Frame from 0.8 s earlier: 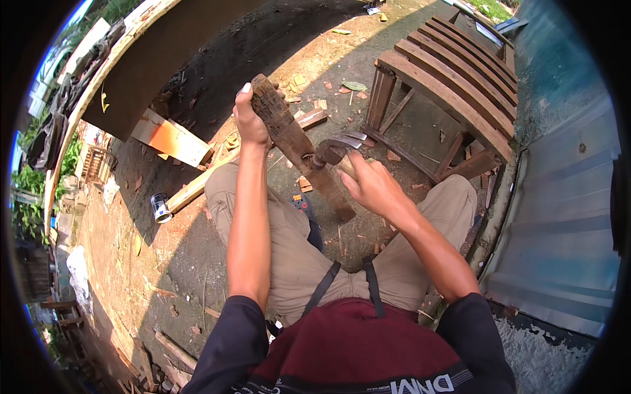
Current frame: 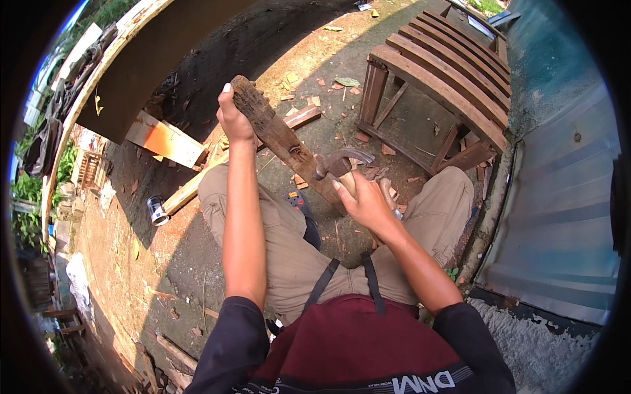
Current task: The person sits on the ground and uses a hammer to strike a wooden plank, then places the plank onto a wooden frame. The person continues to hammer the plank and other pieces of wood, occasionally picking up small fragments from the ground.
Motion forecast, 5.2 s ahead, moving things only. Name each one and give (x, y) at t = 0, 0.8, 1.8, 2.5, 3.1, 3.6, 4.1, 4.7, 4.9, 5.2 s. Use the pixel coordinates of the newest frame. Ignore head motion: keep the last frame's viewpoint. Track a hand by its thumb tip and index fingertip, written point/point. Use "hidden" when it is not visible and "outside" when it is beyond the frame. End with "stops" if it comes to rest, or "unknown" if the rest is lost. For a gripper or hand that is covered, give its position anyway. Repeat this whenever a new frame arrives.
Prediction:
weathered wooden plank with a knot: (291, 147) (273, 155) (332, 182) (323, 176) stops
claw hammer with wooden handle: (346, 180) (372, 215) (395, 232) (410, 100) (372, 186) (371, 177) (374, 182) stops
small metal nail: hidden hidden hidden hidden hidden hidden (328, 116) (324, 172) stops
left hand: (223, 87)/(251, 84) (209, 111)/(217, 109) (287, 111)/(296, 119) (307, 164)/(299, 168) (302, 155)/(301, 155) (331, 128)/(333, 121) (330, 120)/(327, 114) (326, 169)/(321, 173) stops
right hand: (338, 187)/(348, 183) (363, 203)/(364, 203) (391, 222)/(389, 221) (404, 89)/(396, 91) (363, 186)/(362, 186) (363, 179)/(362, 179) (363, 182)/(363, 178) (359, 183)/(359, 178) (360, 184)/(361, 179) (362, 180)/(366, 174)

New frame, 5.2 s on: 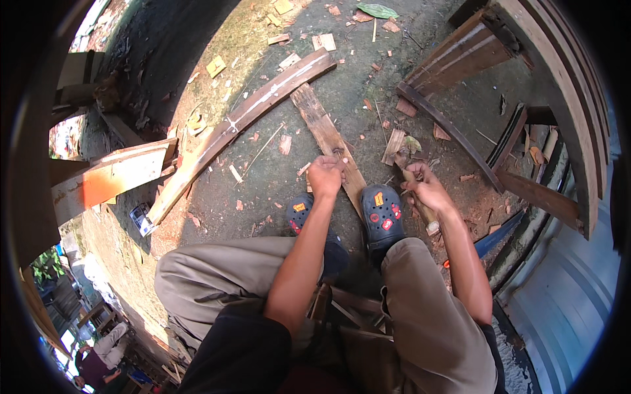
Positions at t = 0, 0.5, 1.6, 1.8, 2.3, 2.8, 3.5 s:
claw hammer with wooden handle: (418, 196) (422, 204) (392, 184) (393, 184) (372, 178) (368, 176) (382, 210)
small metal nail: (342, 163) (331, 154) (344, 166) (342, 168) (348, 177) (347, 176) (342, 168)
left hand: (346, 158)/(336, 160) (334, 156)/(329, 150) (351, 166)/(349, 170) (344, 167)/(348, 173) (346, 162)/(356, 169) (345, 160)/(353, 169) (345, 160)/(349, 170)
right hand: (404, 186)/(408, 171) (414, 191)/(412, 198) (378, 186)/(382, 187) (379, 186)/(383, 187) (354, 182)/(364, 182) (351, 178)/(360, 172) (387, 211)/(388, 201)

